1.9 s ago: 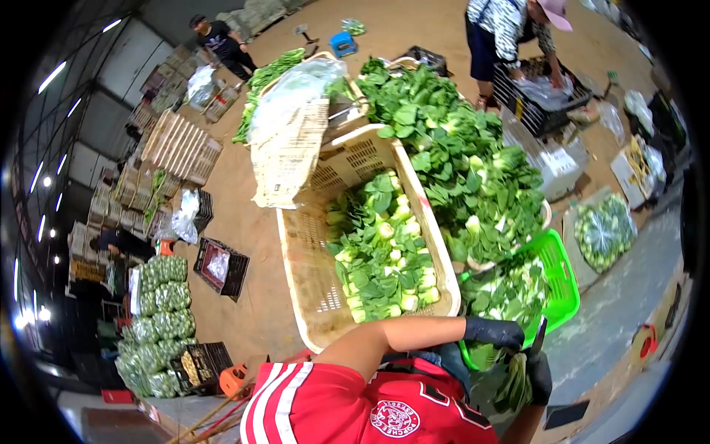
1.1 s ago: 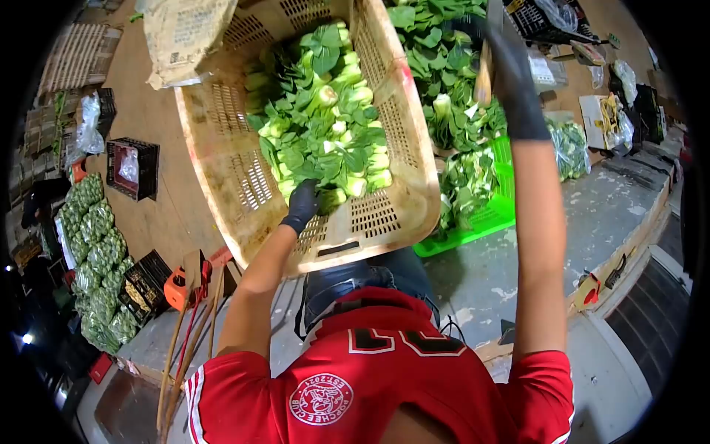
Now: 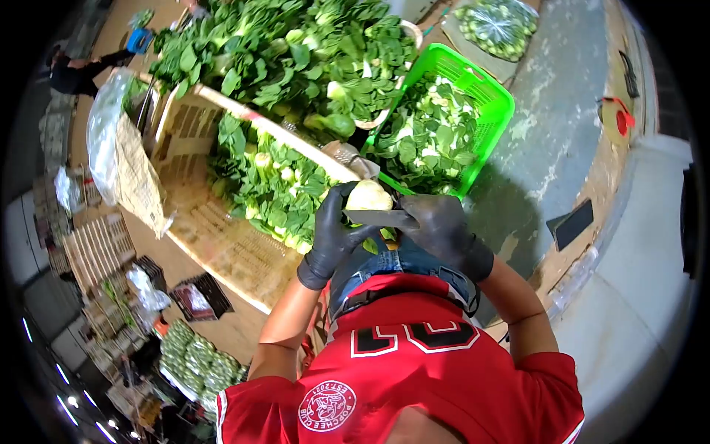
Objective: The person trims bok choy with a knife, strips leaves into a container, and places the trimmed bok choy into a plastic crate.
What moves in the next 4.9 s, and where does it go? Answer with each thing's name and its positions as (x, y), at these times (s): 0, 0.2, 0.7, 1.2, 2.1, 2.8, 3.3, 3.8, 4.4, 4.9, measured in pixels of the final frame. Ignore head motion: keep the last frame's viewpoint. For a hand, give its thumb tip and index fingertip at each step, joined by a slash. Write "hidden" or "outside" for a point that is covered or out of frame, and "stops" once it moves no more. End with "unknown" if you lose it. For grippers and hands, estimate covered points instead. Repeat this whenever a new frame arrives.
knife with wooden handle: (385, 219) (445, 209) (458, 192) (470, 163) (439, 152) (436, 118) (433, 169) (449, 206) (445, 210) (298, 206)
bok choy head: (371, 210) (418, 206) (424, 203) (432, 201) (319, 182) hidden hidden hidden hidden hidden
large bok choy head: hidden hidden hidden hidden hidden hidden hidden hidden (328, 197) (268, 248)
left hand: (382, 223)/(357, 187) (429, 219)/(416, 181) (439, 210)/(429, 176) (445, 211)/(439, 169) (330, 175)/(318, 151) (271, 207)/(270, 206) (300, 232)/(295, 230) (324, 211)/(321, 204) (324, 206)/(324, 198) (274, 240)/(242, 209)
right hand: (392, 219)/(405, 209) (442, 214)/(448, 208) (450, 199)/(452, 205) (449, 200)/(448, 167) (434, 178)/(440, 167) (434, 138)/(444, 133) (431, 183)/(436, 184) (445, 221)/(445, 226) (440, 223)/(444, 226) (301, 240)/(292, 195)

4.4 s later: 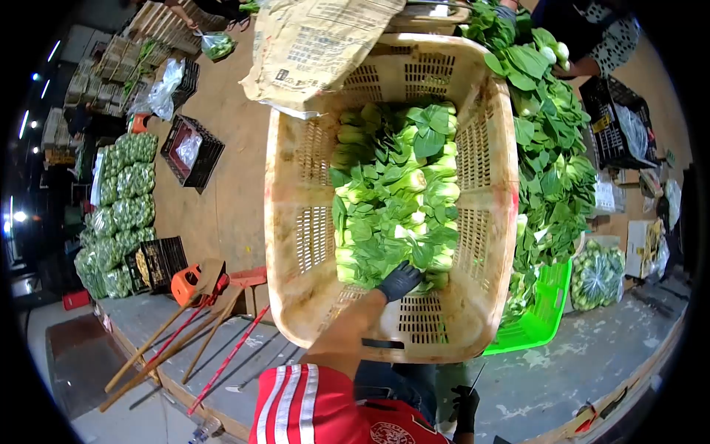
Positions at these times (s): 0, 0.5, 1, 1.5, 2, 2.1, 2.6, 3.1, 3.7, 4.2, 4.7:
knife with wooden handle: (475, 383) (502, 371) (540, 390) (544, 387) (534, 383) (534, 379) (523, 380) (522, 372) (515, 382) (511, 393) (513, 374)
large bok choy head: (424, 280) (451, 378) (488, 408) (488, 408) (479, 415) (476, 417) (466, 414) (464, 414) (461, 418) (464, 404) (460, 402)
left hand: (413, 282)/(420, 275) (474, 388)/(484, 328) (495, 422)/(519, 374) (495, 421)/(510, 374) (485, 423)/(503, 385) (481, 427)/(497, 389) (472, 425)/(483, 387) (471, 428)/(483, 385) (469, 433)/(482, 391) (472, 419)/(484, 375) (469, 416)/(482, 373)
right hand: (463, 387)/(460, 389) (469, 390)/(505, 353) (503, 405)/(526, 380) (509, 405)/(529, 377) (503, 399)/(520, 369) (503, 398)/(519, 369) (494, 398)/(510, 371) (493, 391)/(508, 369) (487, 397)/(505, 374) (481, 407)/(502, 377) (484, 389)/(502, 362)

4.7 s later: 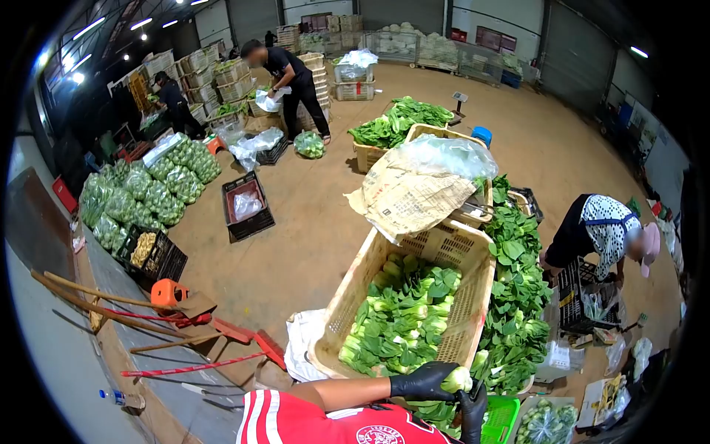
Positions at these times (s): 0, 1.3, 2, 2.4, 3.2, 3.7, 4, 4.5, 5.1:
knife with wooden handle: (477, 385) (478, 384) (476, 382) (479, 395) (474, 436) outside outside (503, 426) (483, 441)
large bok choy head: (448, 390) (449, 390) (446, 387) (445, 366) (467, 440) outside (475, 427) (471, 426) (464, 429)
left hand: (455, 397)/(462, 371) (455, 396)/(459, 371) (454, 394)/(454, 369) (454, 374)/(454, 339) (461, 443)/(489, 426) outside/(496, 435) (493, 425)/(494, 429) (489, 421)/(490, 424) (459, 435)/(481, 423)
right hand: (460, 392)/(470, 381) (459, 391)/(473, 379) (461, 389)/(470, 376) (475, 389)/(470, 388) (471, 438)/(470, 440) outside outside (489, 431)/(490, 427) outside

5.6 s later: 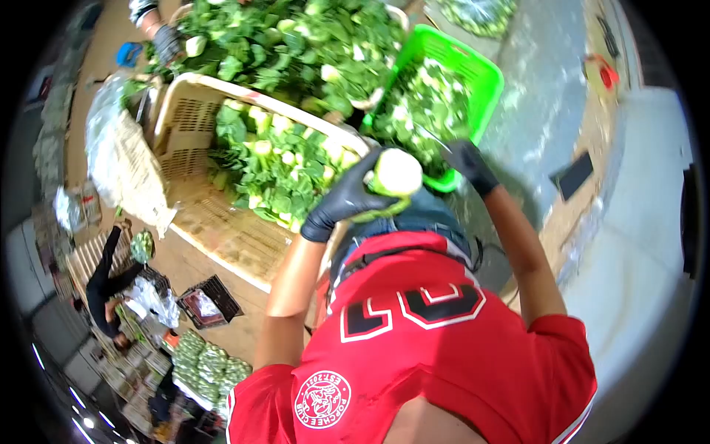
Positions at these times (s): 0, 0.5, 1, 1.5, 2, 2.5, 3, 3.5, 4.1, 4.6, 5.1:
knife with wooden handle: (437, 141) (445, 143) hidden hidden hidden hidden (350, 142) (470, 180) (353, 154) (113, 195) (213, 161)
large bok choy head: (392, 183) (135, 77) hidden hidden hidden hidden hidden hidden hidden hidden hidden
bok choy head: hidden hidden hidden hidden hidden hidden hidden hidden hidden (255, 222) (273, 151)
left hand: (395, 203)/(390, 147) (124, 114)/(142, 102) (141, 235)/(123, 240) (146, 271)/(140, 291) (182, 373)/(190, 393) (254, 278)/(238, 289) (334, 151)/(341, 127) (346, 135)/(343, 125) (254, 196)/(250, 196) (257, 219)/(242, 214) (286, 161)/(271, 133)
right hand: (442, 153)/(450, 156) (444, 156)/(449, 162) (413, 144)/(415, 146) (391, 140)/(394, 141) (390, 142)/(393, 143) (406, 143)/(408, 142) (359, 165)/(377, 176) (455, 185)/(458, 203) (345, 175)/(348, 186) (109, 203)/(118, 191) (284, 146)/(274, 119)

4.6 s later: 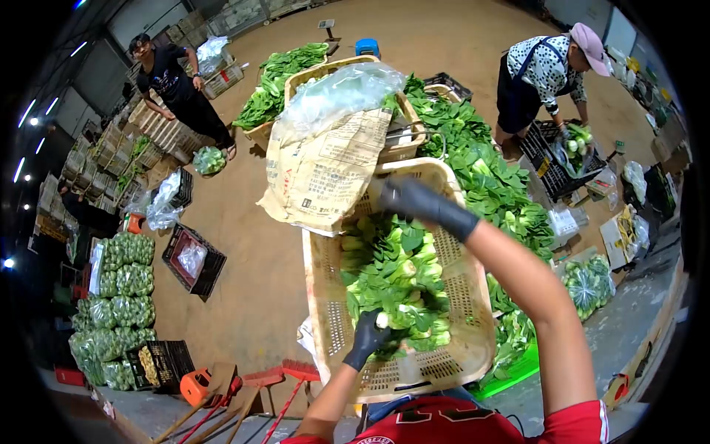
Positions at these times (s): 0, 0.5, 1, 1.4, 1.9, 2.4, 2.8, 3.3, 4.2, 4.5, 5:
knife with wooden handle: (379, 191) (488, 311) (542, 382) (548, 384) (554, 386) (559, 388) (558, 393) (547, 394) (518, 394) (508, 394) (495, 410)
bok choy head: (384, 327) (512, 343) (544, 376) (537, 388) (541, 389) (534, 396) (537, 403) (536, 394) (503, 217) hidden hidden
left hand: (388, 328)/(380, 310) (516, 358)/(516, 331) (536, 385)/(550, 365) (538, 393)/(542, 378) (546, 396)/(545, 385) (546, 388)/(539, 385) (541, 405)/(540, 394) (544, 388)/(542, 386) (495, 219)/(495, 219) (420, 261)/(421, 255) (426, 334)/(429, 322)
right hand: (375, 193)/(379, 191) (519, 347)/(527, 327) (544, 396)/(550, 390) (528, 400)/(526, 403) (533, 404)/(536, 399) (551, 394)/(547, 393) (547, 403)/(544, 396) (545, 403)/(544, 405) (513, 396)/(507, 403) (503, 398)/(498, 406) (489, 413)/(483, 420)

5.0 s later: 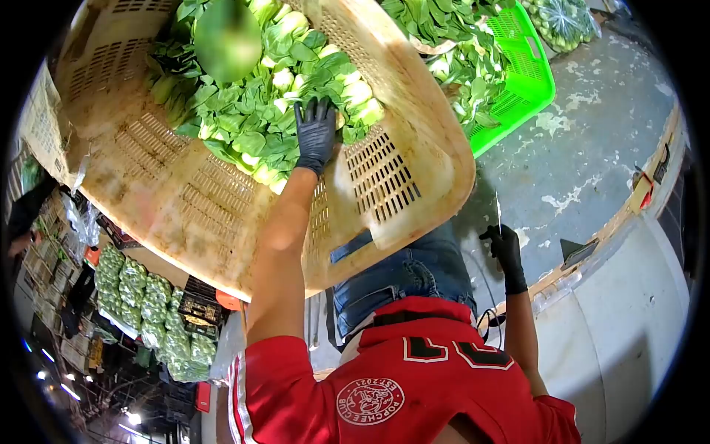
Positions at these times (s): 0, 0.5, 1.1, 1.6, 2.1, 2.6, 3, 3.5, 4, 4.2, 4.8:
knife with wooden handle: (499, 220) (565, 276) (590, 286) (611, 242) (616, 246) (606, 247) (595, 247) (575, 198) (543, 189) (529, 199) (511, 248)
bok choy head: (324, 120) (516, 264) (596, 271) (587, 270) (584, 262) (584, 266) (563, 267) (545, 203) hidden hidden hidden
bok choy head: hidden hidden hidden hidden hidden hidden hidden hidden hidden (302, 105) (461, 217)
left hand: (338, 126)/(332, 106) (503, 294)/(524, 227) (584, 288)/(607, 257) (593, 284)/(604, 237) (597, 242)/(590, 225) (598, 259)/(588, 241) (569, 271)/(572, 245) (556, 190)/(551, 177) (270, 39)/(263, 30) (318, 118)/(312, 99) (477, 240)/(452, 163)
right hand: (491, 227)/(486, 236) (538, 290)/(571, 262) (588, 293)/(590, 289) (591, 273)/(600, 242) (600, 267)/(594, 253) (594, 259)/(608, 249) (578, 271)/(578, 255) (575, 206)/(573, 196) (535, 200)/(531, 197) (520, 210)/(516, 207) (518, 251)/(525, 243)

